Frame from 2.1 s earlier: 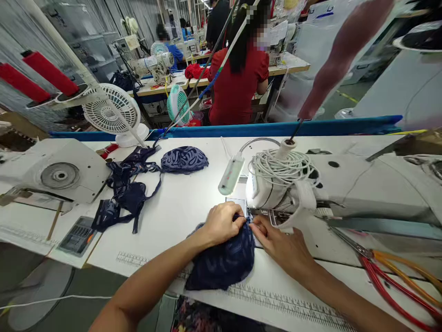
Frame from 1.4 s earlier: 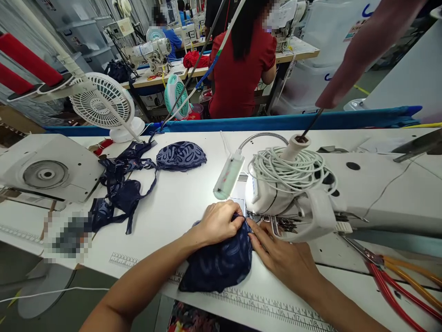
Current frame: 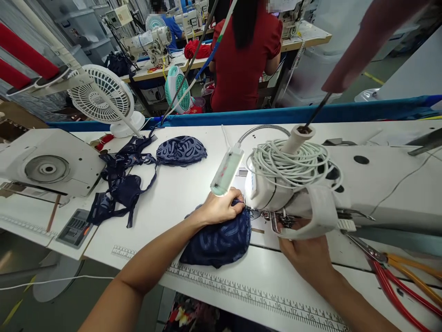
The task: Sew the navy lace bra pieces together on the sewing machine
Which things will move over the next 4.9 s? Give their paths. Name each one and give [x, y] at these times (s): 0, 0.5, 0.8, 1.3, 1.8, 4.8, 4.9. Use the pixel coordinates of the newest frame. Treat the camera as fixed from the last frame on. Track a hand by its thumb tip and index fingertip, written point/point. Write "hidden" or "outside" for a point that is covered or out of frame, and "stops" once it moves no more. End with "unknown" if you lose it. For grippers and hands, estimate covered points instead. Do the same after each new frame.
navy lace bra cup: [218, 240] [218, 243] [218, 243] [219, 242] [220, 242] [211, 250] [211, 250]
left hand: [238, 205]/[240, 205] [241, 208]/[242, 208] [240, 207]/[241, 207] [240, 206]/[240, 206] [240, 204]/[239, 204] outside outside
right hand: [284, 225]/[276, 226] [271, 226]/[260, 222] unknown

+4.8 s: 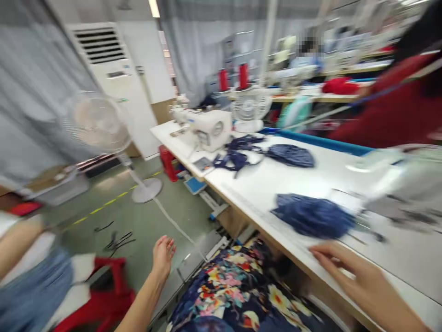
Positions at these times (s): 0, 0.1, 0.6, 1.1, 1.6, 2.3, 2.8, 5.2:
navy lace bra cup: [312, 216] [312, 216] [314, 221] [309, 241] [323, 270] [293, 285] [294, 290] [292, 170]
left hand: [168, 229]/[168, 230] [207, 223]/[204, 222] [341, 208]/[338, 202] [321, 219]/[319, 215] [340, 247]/[324, 248] [310, 259]/[307, 262] [313, 258]/[306, 264] [277, 142]/[274, 142]
right hand: [313, 255]/[308, 255] [330, 260]/[322, 263] [363, 254]/[353, 260] [351, 222]/[347, 239] [361, 260]/[361, 246] [325, 272]/[319, 264] [307, 273]/[318, 274] unknown

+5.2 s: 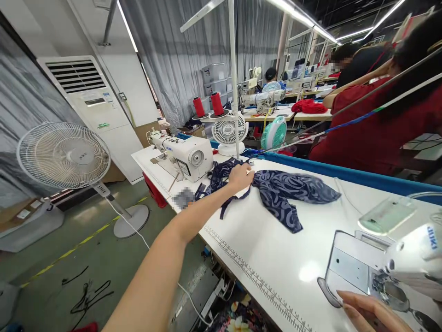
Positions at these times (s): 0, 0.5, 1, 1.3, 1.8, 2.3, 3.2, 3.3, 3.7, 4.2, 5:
navy lace bra band: [227, 172] [225, 173] [285, 268] [344, 324] outside [368, 331] outside outside outside outside outside
left hand: [259, 175]/[256, 173] [228, 151]/[226, 150] [294, 275]/[273, 216] [301, 256]/[299, 239] [237, 215]/[236, 209] outside outside outside outside outside outside

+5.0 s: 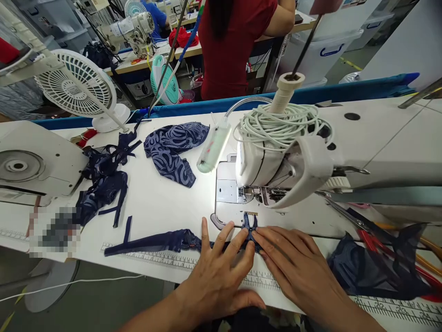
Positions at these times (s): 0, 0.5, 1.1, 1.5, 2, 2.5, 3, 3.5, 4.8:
navy lace bra band: [250, 231] [250, 230] [250, 231] [250, 237] [259, 265] [258, 299] [262, 326] [242, 299] [233, 298]
left hand: [263, 304]/[255, 245] [264, 308]/[255, 244] [261, 303]/[255, 245] [243, 235]/[241, 234] [249, 261]/[248, 266] [262, 301]/[246, 300] outside/[249, 307] [237, 309]/[235, 307] [227, 298]/[224, 306]
right hand: [269, 249]/[253, 234] [268, 249]/[251, 233] [268, 249]/[251, 233] [270, 251]/[254, 237] [267, 270]/[269, 269] [265, 306]/[262, 296] outside/[257, 315] [240, 301]/[247, 296] [234, 300]/[247, 282]

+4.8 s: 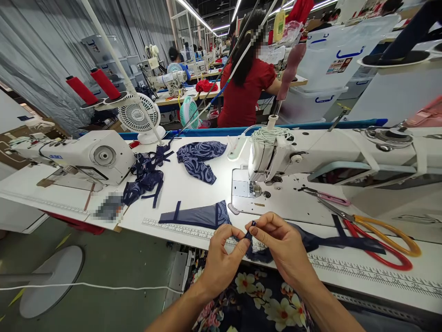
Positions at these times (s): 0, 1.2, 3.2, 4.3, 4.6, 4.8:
navy lace bra band: [250, 236] [240, 236] [245, 237] [254, 229] [253, 228] [248, 226]
scissors with red and orange handles: [351, 220] [337, 239] [332, 219] [328, 215] stops
left hand: [246, 238]/[244, 245] [249, 226]/[244, 232] [250, 222]/[249, 226] [262, 269]/[259, 232] [262, 267]/[260, 232] [258, 266]/[255, 230]
right hand: [252, 228]/[259, 229] [331, 242]/[334, 240] [301, 235]/[298, 228] unknown

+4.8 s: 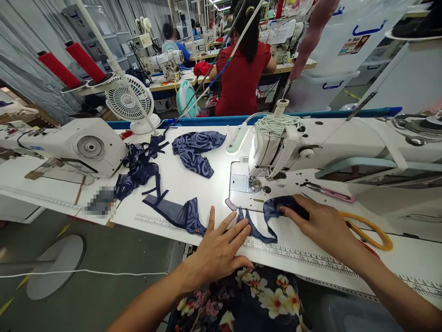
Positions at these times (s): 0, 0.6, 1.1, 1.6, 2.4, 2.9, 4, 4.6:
navy lace bra band: [245, 223] [237, 216] [251, 220] [247, 219] [219, 215] [228, 216] [250, 243] [255, 279]
scissors with red and orange handles: [342, 219] [338, 217] [397, 252] [367, 226] stops
left hand: [254, 265]/[253, 228] [259, 263]/[254, 225] [276, 270]/[274, 233] [247, 258]/[241, 226] [263, 270]/[256, 230] [226, 260]/[226, 239] [198, 250]/[201, 240] [220, 265]/[228, 263]
right hand: [281, 205]/[287, 207] [364, 242]/[354, 229] [433, 284]/[419, 269] [297, 212]/[282, 201] [295, 259]/[275, 238] [312, 251]/[290, 234] [280, 281]/[256, 264] [288, 331]/[262, 308]

